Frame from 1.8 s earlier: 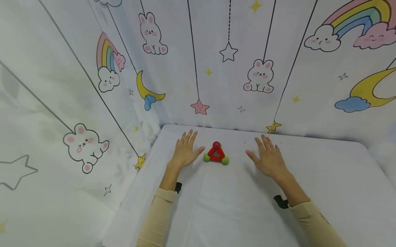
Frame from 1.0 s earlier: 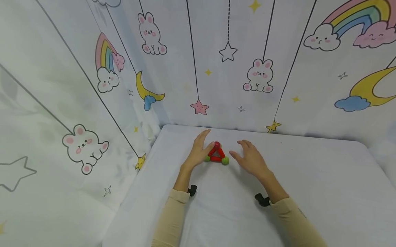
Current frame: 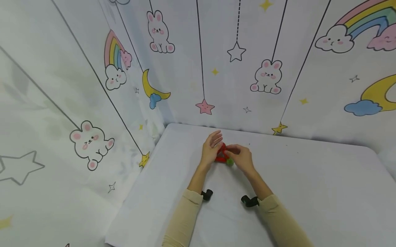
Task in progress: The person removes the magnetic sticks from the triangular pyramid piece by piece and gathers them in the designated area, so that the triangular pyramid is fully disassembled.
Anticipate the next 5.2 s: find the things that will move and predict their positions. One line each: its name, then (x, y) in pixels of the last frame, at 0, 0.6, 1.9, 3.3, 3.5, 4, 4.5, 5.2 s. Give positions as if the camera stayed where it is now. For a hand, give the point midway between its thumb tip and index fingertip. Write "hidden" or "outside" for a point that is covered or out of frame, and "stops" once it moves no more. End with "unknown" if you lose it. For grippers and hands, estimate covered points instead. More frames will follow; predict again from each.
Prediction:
red and green magnetic pyramid: (223, 156) (226, 159) (227, 157) (231, 160) (232, 161) (233, 162) (231, 161) (239, 164)
red magnetic ball: (223, 146) hidden (214, 144) (206, 153) (207, 155) (208, 157) stops
red magnetic stick: hidden hidden (214, 152) (214, 160) (215, 162) stops
red magnetic stick: hidden hidden (219, 145) (216, 152) (216, 154) stops
green magnetic ball: hidden hidden (217, 162) (221, 167) (222, 168) stops
left hand: (222, 137) (227, 139) (213, 137) (205, 146) (205, 147) (206, 147) (205, 143) (211, 149)
right hand: (227, 150) (228, 149) (237, 147) (255, 155) (256, 157) (256, 158) (239, 150) (219, 154)

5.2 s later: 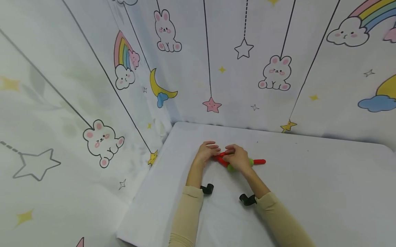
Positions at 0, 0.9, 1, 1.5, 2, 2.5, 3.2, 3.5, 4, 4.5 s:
red and green magnetic pyramid: (247, 162) (249, 162) (250, 162) (252, 162) (253, 162) (253, 161) stops
red magnetic ball: (216, 156) (219, 156) (220, 156) (221, 156) (220, 157) (221, 157) (214, 148) (211, 143) (210, 139) (210, 138)
red magnetic stick: (223, 162) hidden hidden hidden hidden hidden (230, 164) stops
red magnetic stick: (223, 154) (225, 153) (226, 153) (228, 154) stops
left hand: (218, 147) (225, 150) (226, 151) (225, 149) (224, 149) (224, 150) (216, 141) (213, 136) (212, 133) (212, 131)

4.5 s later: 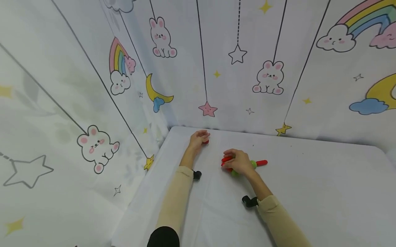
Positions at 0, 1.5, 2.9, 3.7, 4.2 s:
red and green magnetic pyramid: (251, 164) (252, 164) (236, 163) stops
left hand: (209, 135) (206, 135) (213, 149) (225, 160) (221, 158)
right hand: (225, 160) (225, 157) (236, 164) stops

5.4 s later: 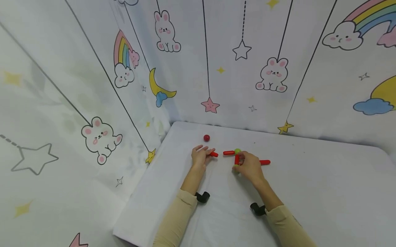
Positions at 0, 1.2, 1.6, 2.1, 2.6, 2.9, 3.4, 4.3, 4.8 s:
red magnetic stick: (213, 154) (197, 143) stops
left hand: (207, 147) (193, 137) (193, 137) (192, 139) (188, 138) (187, 139) (193, 138) (221, 146) (225, 148)
right hand: (238, 162) (238, 163) (238, 163) (238, 163) (237, 163) (238, 160) (240, 150) stops

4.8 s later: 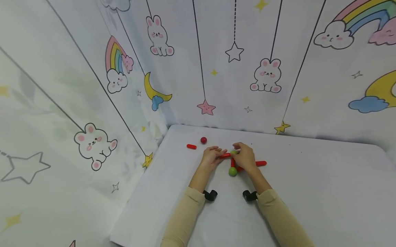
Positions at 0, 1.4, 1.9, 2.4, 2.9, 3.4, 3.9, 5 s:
red magnetic stick: (225, 156) (224, 155) (217, 151) (214, 146) (201, 143) (191, 143) (188, 146) (192, 146)
left hand: (222, 150) (218, 148) (213, 146) (207, 141) (196, 138) (184, 140) (181, 142) (183, 145)

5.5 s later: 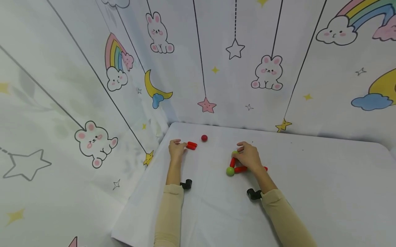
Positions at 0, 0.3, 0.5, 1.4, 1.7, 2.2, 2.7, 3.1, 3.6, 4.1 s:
green magnetic ball: (230, 172) (230, 171) (230, 171) (229, 172) (228, 171) (227, 169) (227, 167) (228, 166) (227, 163) (223, 154)
left hand: (184, 142) (193, 142) (203, 144) (227, 161) (228, 163) (229, 163) (230, 161) (228, 159) (224, 156) (223, 149)
right hand: (237, 150) (238, 150) (242, 151) (234, 165) (233, 164) (231, 163) (230, 163) (231, 162) stops

